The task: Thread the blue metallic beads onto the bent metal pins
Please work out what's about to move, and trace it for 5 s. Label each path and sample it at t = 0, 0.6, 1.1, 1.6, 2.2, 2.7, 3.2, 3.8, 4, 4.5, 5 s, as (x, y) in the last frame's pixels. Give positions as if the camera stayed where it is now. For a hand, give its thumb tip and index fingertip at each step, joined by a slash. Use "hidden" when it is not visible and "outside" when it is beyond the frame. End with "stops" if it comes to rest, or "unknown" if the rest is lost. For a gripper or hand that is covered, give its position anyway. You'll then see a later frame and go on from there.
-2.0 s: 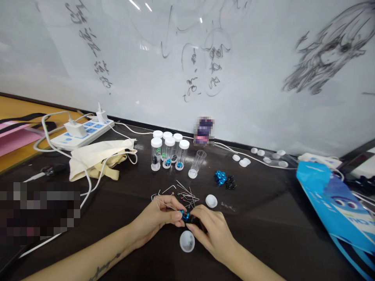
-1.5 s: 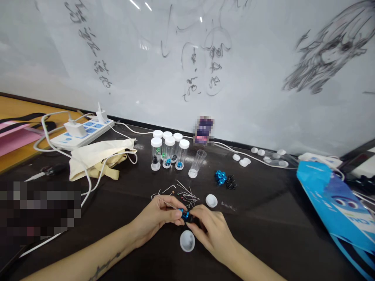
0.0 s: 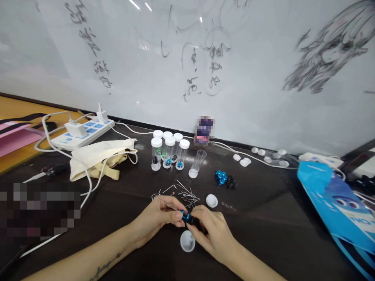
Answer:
right hand: (190, 223)/(190, 220) (191, 224)/(192, 224) (191, 225)/(190, 223) (192, 223)/(193, 226) (191, 224)/(190, 221) (191, 224)/(193, 227) (190, 226)/(191, 224) (191, 227)/(190, 223) (192, 225)/(191, 225) (191, 228)/(191, 220) (193, 226)/(192, 225)

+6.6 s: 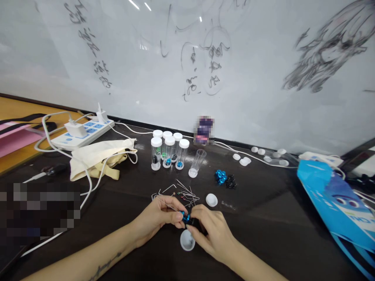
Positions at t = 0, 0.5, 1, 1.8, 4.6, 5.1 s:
left hand: (185, 216)/(186, 213) (185, 216)/(186, 213) (185, 217)/(186, 212) (185, 216)/(185, 212) (186, 226)/(184, 221) (186, 223)/(185, 218)

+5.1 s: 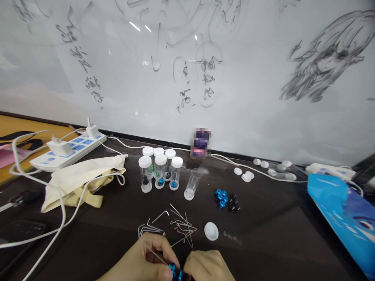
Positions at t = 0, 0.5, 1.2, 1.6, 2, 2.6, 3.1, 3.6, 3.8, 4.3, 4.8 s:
left hand: (175, 278)/(175, 266) (175, 275)/(173, 266) (175, 276)/(173, 267) (175, 271)/(174, 264) (176, 277)/(174, 267) (176, 275)/(175, 266) (176, 273)/(174, 264) (176, 278)/(175, 268) (175, 272)/(175, 265) stops

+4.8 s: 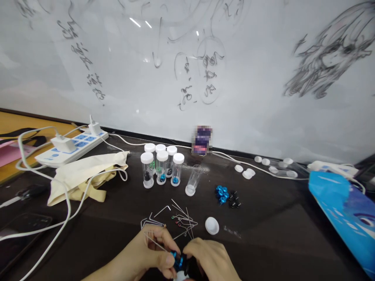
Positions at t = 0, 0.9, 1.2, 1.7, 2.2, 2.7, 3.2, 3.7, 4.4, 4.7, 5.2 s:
right hand: outside/(185, 259) (185, 269)/(184, 266) (186, 277)/(189, 272) (185, 275)/(191, 274) outside/(190, 273) outside/(185, 265) (184, 274)/(184, 265) outside/(187, 267) (187, 270)/(183, 265) (186, 275)/(187, 269) (187, 270)/(182, 265)

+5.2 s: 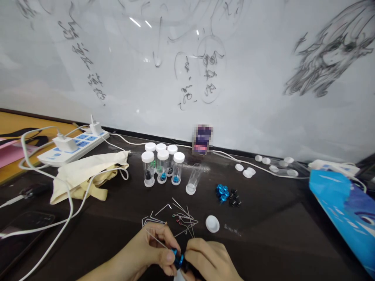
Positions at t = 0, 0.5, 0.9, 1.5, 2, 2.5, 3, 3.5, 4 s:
left hand: (179, 257)/(177, 252) (179, 258)/(177, 252) (180, 264)/(177, 256) (179, 261)/(177, 253) (179, 260)/(177, 252) (180, 266)/(177, 256) (180, 262)/(177, 254) (180, 258)/(177, 251) (180, 258)/(176, 249)
right hand: (188, 266)/(183, 262) (187, 268)/(184, 261) (184, 274)/(191, 271) (186, 277)/(185, 265) (185, 270)/(186, 264) (186, 276)/(187, 268) (184, 280)/(184, 265) (188, 262)/(185, 262) (191, 258)/(184, 261)

